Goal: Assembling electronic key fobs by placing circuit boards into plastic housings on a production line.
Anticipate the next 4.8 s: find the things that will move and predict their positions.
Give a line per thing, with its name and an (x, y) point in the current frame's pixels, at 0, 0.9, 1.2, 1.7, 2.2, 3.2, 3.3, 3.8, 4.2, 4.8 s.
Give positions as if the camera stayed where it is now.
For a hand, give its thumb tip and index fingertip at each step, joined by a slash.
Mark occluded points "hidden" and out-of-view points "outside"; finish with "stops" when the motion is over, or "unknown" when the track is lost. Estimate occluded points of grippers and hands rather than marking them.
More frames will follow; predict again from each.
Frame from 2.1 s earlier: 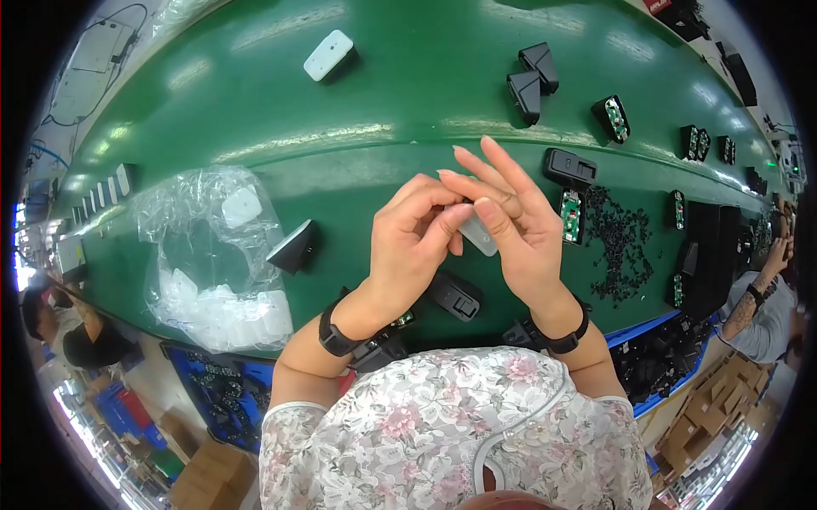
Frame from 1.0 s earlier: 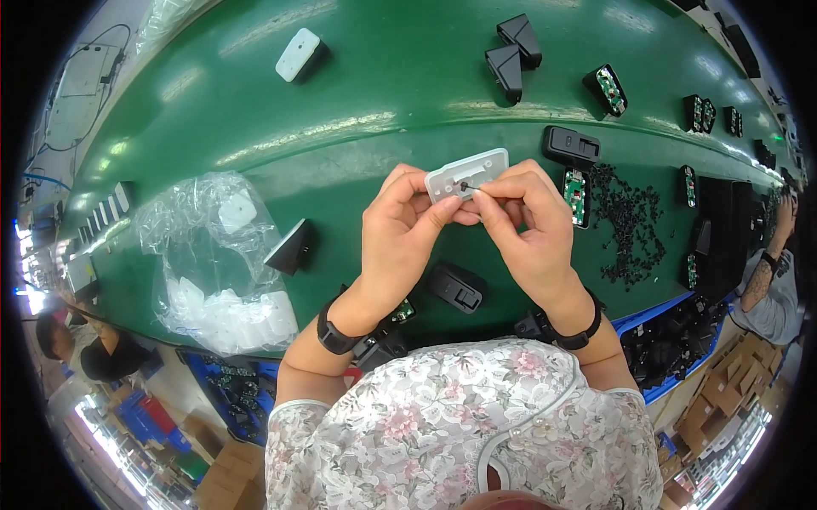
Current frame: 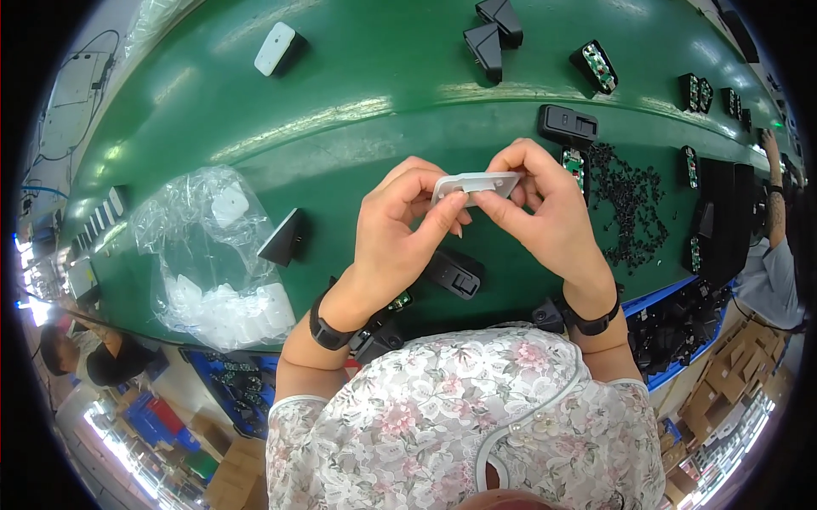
white plastic cover: (477, 186) (398, 163) (389, 168) (389, 168) (389, 168) (389, 168) (389, 168) (411, 157) stops
black housing with circuit board: (485, 51) (462, 58) (440, 59) (469, 167) (476, 200) (483, 251) (509, 227) (471, 125) (411, 151) (422, 151)
small black button: (432, 168) (398, 155) (396, 156) (396, 156) (396, 156) (396, 156) (396, 156) (416, 149) hidden hidden
left hand: (457, 196)/(459, 189) (381, 136)/(380, 128) (346, 104)/(338, 78) (427, 154)/(457, 120) (469, 205)/(464, 136) (439, 199)/(485, 191) (431, 188)/(434, 180) (397, 169)/(397, 119) (360, 179)/(394, 133) (390, 189)/(397, 138)
right hand: (481, 194)/(495, 176) (488, 49)/(461, 32) (460, 63)/(451, 29) (495, 183)/(498, 146) (496, 202)/(504, 194) (516, 304)/(440, 200) (523, 277)/(475, 173) (484, 150)/(481, 98) (442, 164)/(418, 130) (447, 161)/(408, 135)

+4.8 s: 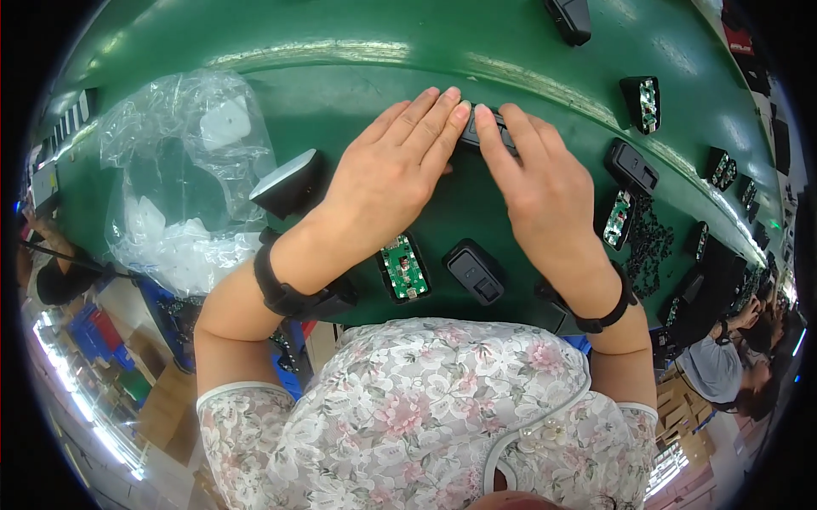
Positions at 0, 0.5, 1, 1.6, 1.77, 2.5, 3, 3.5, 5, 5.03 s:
white plastic cover: (510, 142) (522, 143) outside outside stops
black housing with circuit board: (486, 130) (504, 112) outside outside stops
white plastic cover: (225, 124) (225, 124) (225, 124) (225, 124) (225, 124) (142, 185) (544, 214) (542, 192) (544, 197) (545, 199)
small black button: hidden hidden hidden hidden hidden hidden (561, 214) (541, 209) (522, 195) (522, 195)
left hand: (434, 157)/(468, 107) (482, 126)/(492, 84) outside (135, 159)/(137, 165) (201, 174)/(190, 153) (174, 171)/(150, 152) (507, 211)/(533, 177) (495, 195)/(535, 171) (498, 196)/(497, 186) (497, 194)/(495, 185)
right hand: (512, 153)/(486, 109) (511, 138)/(518, 87) (637, 235)/(666, 209) (651, 219)/(655, 219) (662, 221)/(665, 222) (625, 218)/(628, 210) (552, 210)/(558, 199) (534, 208)/(537, 200) (525, 198)/(540, 191) (532, 195)/(551, 185)

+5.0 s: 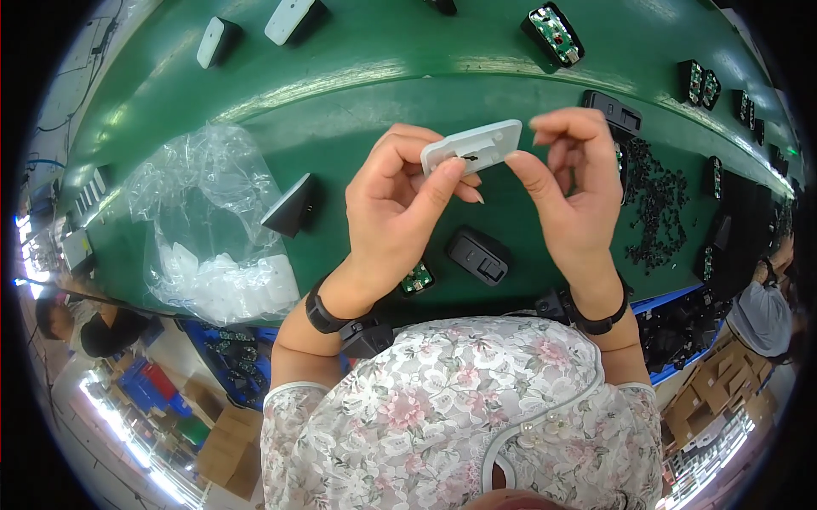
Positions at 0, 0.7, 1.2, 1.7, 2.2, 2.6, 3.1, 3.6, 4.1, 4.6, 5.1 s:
white plastic cover: (471, 148) (447, 157) (390, 142) stops
black housing with circuit board: (443, 5) (443, 5) outside (443, 123) (461, 155) (468, 165) (495, 192) (491, 168) (470, 152) (480, 179) (482, 182)
small black button: (470, 158) (440, 149) (399, 134) stops
left hand: (460, 168)/(457, 161) (416, 134)/(422, 126) (395, 115)/(385, 92) (408, 128)/(422, 90) (437, 162)/(443, 118) (453, 178)/(456, 118) (474, 213)/(480, 138) (447, 189)/(445, 150) (470, 186)/(445, 136) (463, 192)/(461, 151) (477, 199)/(468, 154)
right hand: (498, 161)/(513, 147) (486, 137)/(487, 116) outside (489, 114)/(478, 86) (492, 151)/(479, 135) (482, 177)/(489, 151) (506, 194)/(488, 108) (514, 202)/(484, 97) (508, 166)/(507, 97) (507, 182)/(506, 173) (512, 185)/(512, 177)

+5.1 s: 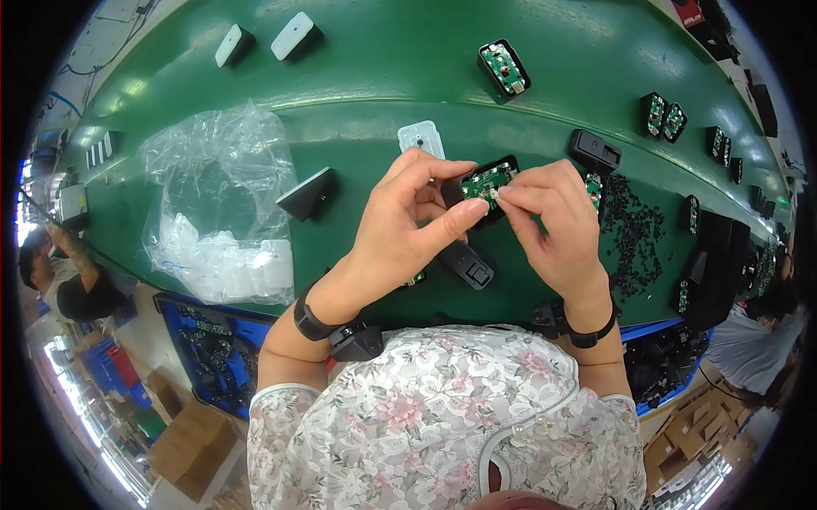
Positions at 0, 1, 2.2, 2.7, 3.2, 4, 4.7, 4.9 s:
white plastic cover: (420, 143) (420, 143) (420, 143) (425, 154) (445, 156) hidden hidden (452, 138)
black housing with circuit board: (484, 189) (488, 207) (502, 183) (518, 141) (508, 131) (434, 157) (457, 125) (449, 124)
small black button: (420, 142) (420, 142) (420, 142) (436, 148) (448, 153) hidden hidden hidden
left hand: (478, 206)/(473, 169) (485, 237)/(481, 184) (458, 189)/(473, 167) (432, 158)/(433, 114) (433, 167)/(441, 121) (390, 177)/(430, 141) (429, 133)/(433, 101) (441, 138)/(437, 110)
right hand: (507, 200)/(509, 189) (503, 217)/(524, 203) (523, 202)/(495, 139) (529, 145)/(528, 112) (520, 155)/(522, 111) (462, 177)/(447, 143) (458, 127)/(452, 98) (459, 134)/(452, 103)

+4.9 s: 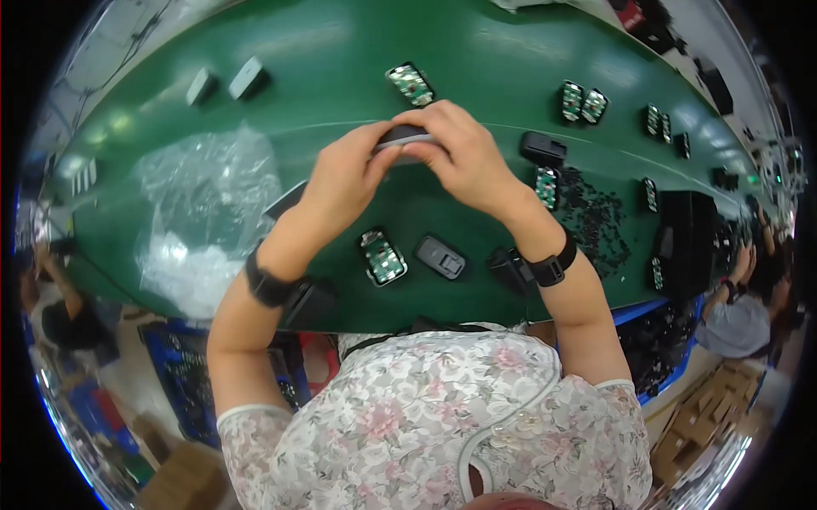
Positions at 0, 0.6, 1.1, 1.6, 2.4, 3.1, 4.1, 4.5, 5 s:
white plastic cover: (406, 143) (319, 63) (288, 68) stops
black housing with circuit board: (403, 133) (328, 74) (300, 77) stops
white plastic cover: hidden hidden hidden hidden hidden (421, 180) (432, 169) (434, 164) (435, 174)
clear plastic bag of white covers: (207, 219) (207, 219) (207, 219) (164, 259) (191, 227) stops
left hand: (399, 149)/(395, 125) (305, 63)/(301, 82) (161, 170)/(161, 177) (133, 279)/(132, 273) (200, 249)/(180, 228) (408, 186)/(412, 161) (416, 182)/(420, 166) (421, 180)/(424, 173) (421, 183)/(422, 183)
right hand: (414, 143)/(406, 117) (563, 201)/(570, 170) (582, 186)/(586, 183) (610, 172)/(609, 162) (594, 165)/(591, 163) (448, 163)/(451, 176) (440, 177)/(448, 173) (435, 177)/(445, 179) (439, 189)/(454, 162)

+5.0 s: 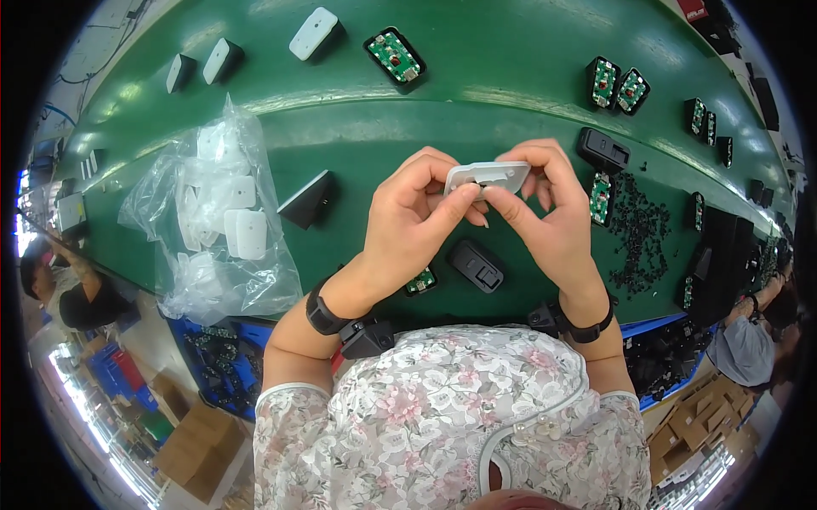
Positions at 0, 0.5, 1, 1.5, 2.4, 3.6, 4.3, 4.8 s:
white plastic cover: (486, 176) (434, 163) (425, 160) (441, 150) hidden (418, 24) (410, 26) (410, 26)
black housing with circuit board: (394, 56) (394, 56) (448, 68) (477, 137) (456, 143) (426, 38) stops
small black button: (483, 185) (422, 159) (420, 156) hidden hidden hidden hidden hidden
left hand: (470, 188)/(471, 186) (399, 155)/(405, 149) (438, 171)/(394, 132) (416, 163)/(436, 110) (424, 182)/(439, 136) (414, 18)/(396, 40) (207, 220)/(201, 214) (268, 220)/(242, 199)
right hand: (489, 193)/(508, 164) (450, 127)/(464, 99) (445, 68)/(447, 31) (511, 157)/(506, 118) (482, 148)/(458, 114) (619, 224)/(634, 209) (667, 210)/(666, 197) (641, 188)/(644, 183)

